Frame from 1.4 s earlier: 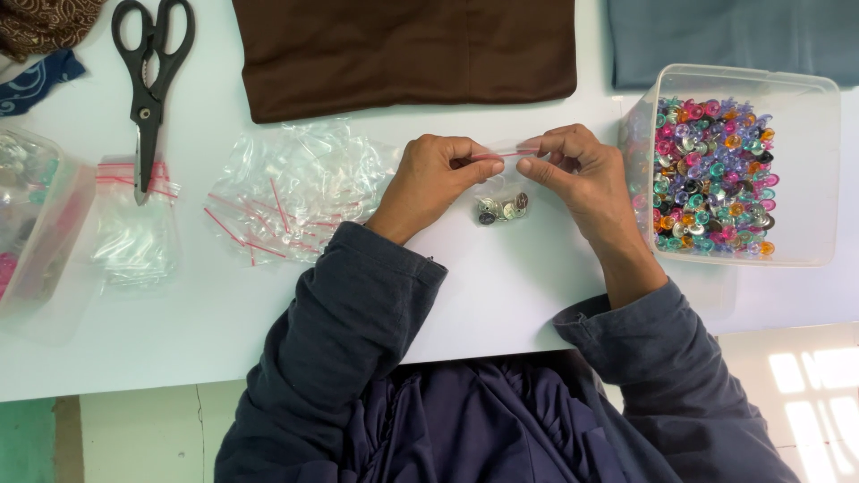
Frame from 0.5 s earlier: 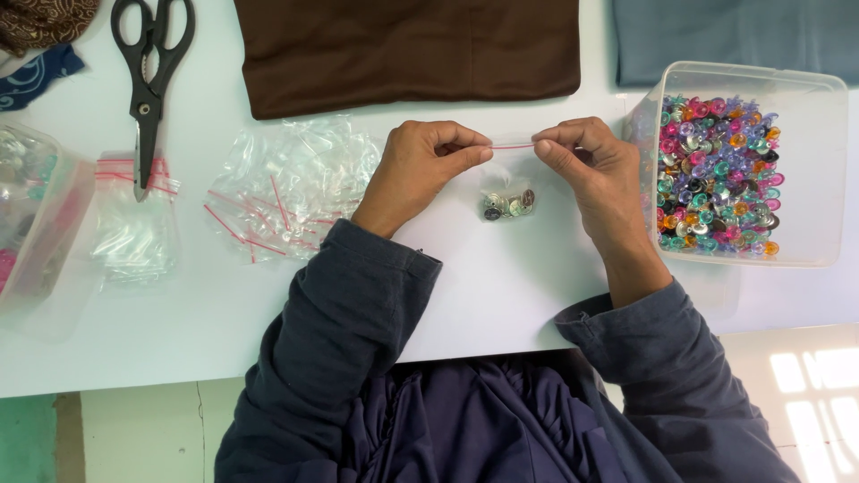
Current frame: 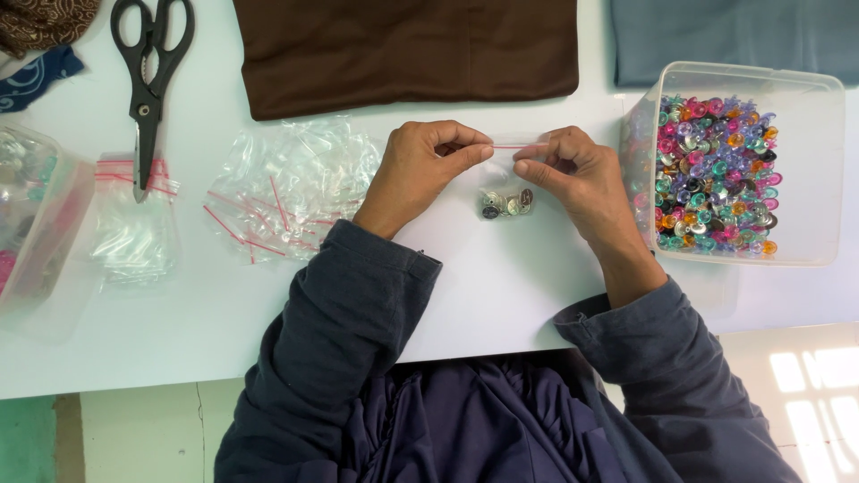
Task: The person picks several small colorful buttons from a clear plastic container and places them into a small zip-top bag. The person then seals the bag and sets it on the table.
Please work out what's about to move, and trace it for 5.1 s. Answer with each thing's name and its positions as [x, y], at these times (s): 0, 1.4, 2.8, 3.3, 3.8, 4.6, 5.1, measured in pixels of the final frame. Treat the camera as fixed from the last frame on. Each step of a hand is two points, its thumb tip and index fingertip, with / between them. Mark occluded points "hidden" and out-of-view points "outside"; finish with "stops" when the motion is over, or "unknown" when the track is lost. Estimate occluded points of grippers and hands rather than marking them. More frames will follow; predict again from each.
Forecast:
small clear zip-top bag with buttons: [509, 177] [532, 167] [502, 181] [500, 179] [502, 176] [525, 138] [535, 141]
left hand: [491, 149]/[490, 144] [530, 194]/[524, 188] [497, 164]/[491, 154] [481, 147]/[484, 143] [484, 142]/[486, 139] [522, 173]/[517, 159] [531, 183]/[528, 163]
right hand: [512, 166]/[523, 159] [524, 168]/[529, 161] [528, 145]/[532, 143] [528, 144]/[532, 140] [508, 181]/[516, 169] [521, 164]/[527, 158] [521, 170]/[526, 157]

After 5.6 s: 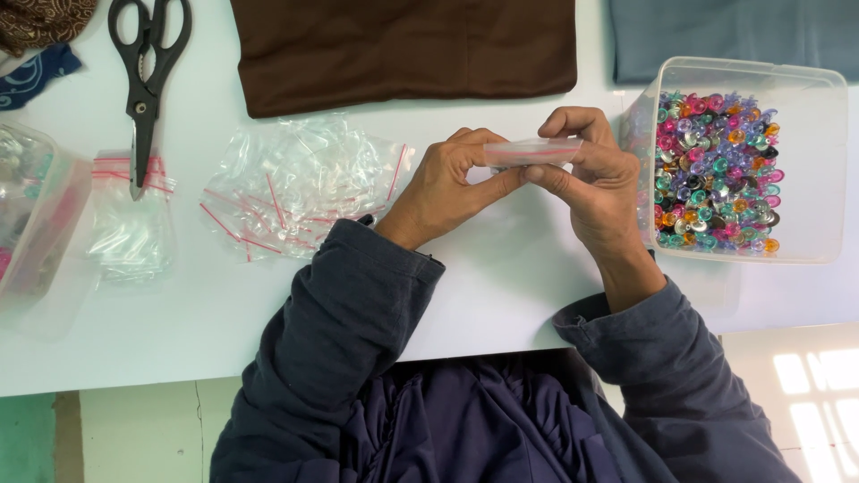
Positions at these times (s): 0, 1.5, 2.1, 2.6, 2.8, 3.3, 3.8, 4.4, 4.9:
small clear zip-top bag with buttons: [532, 154] [525, 151] [520, 147] [535, 142] [542, 148] [543, 150] [542, 151] [515, 166] [508, 161]
left hand: [534, 177]/[535, 161] [525, 165]/[530, 160] [523, 162]/[528, 159] [517, 150]/[519, 148] [519, 154]/[522, 154] [521, 160]/[523, 160] [523, 166]/[523, 165] [505, 150]/[502, 152] [505, 151]/[502, 150]
right hand: [524, 168]/[530, 155] [525, 157]/[533, 129] [530, 150]/[531, 138] [536, 143]/[542, 130] [528, 148]/[535, 139] [556, 127]/[554, 124] [550, 131]/[549, 131] [521, 140]/[522, 148] [537, 129]/[529, 133]

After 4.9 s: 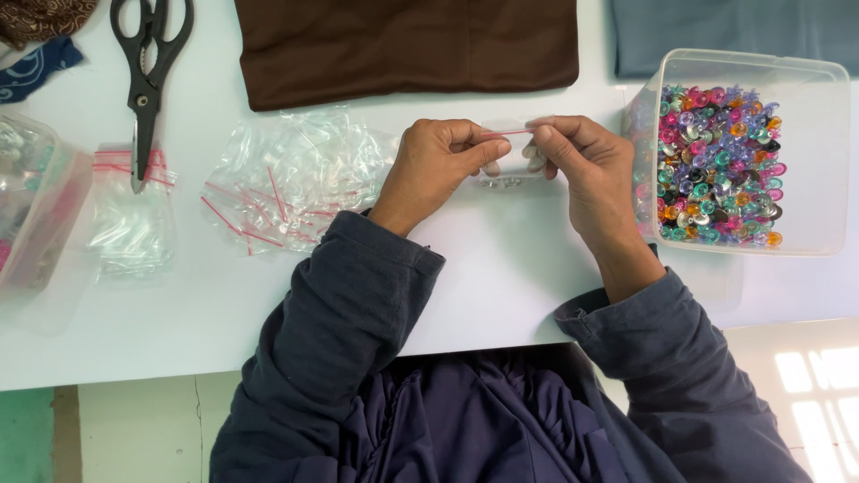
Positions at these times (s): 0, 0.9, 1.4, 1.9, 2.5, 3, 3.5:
small clear zip-top bag with buttons: [511, 156] [513, 154] [515, 153] [518, 150] [526, 150] stops
left hand: [508, 145]/[505, 144] [500, 133]/[501, 130] [504, 132]/[505, 134] [510, 133]/[513, 136] [519, 144]/[520, 129] [520, 144]/[521, 141] [523, 149]/[521, 151]
right hand: [540, 124]/[532, 127] [545, 124]/[540, 127] [547, 124]/[543, 129] [549, 121]/[547, 133] [539, 136]/[539, 139] [562, 123]/[539, 137] [534, 142]/[531, 143]

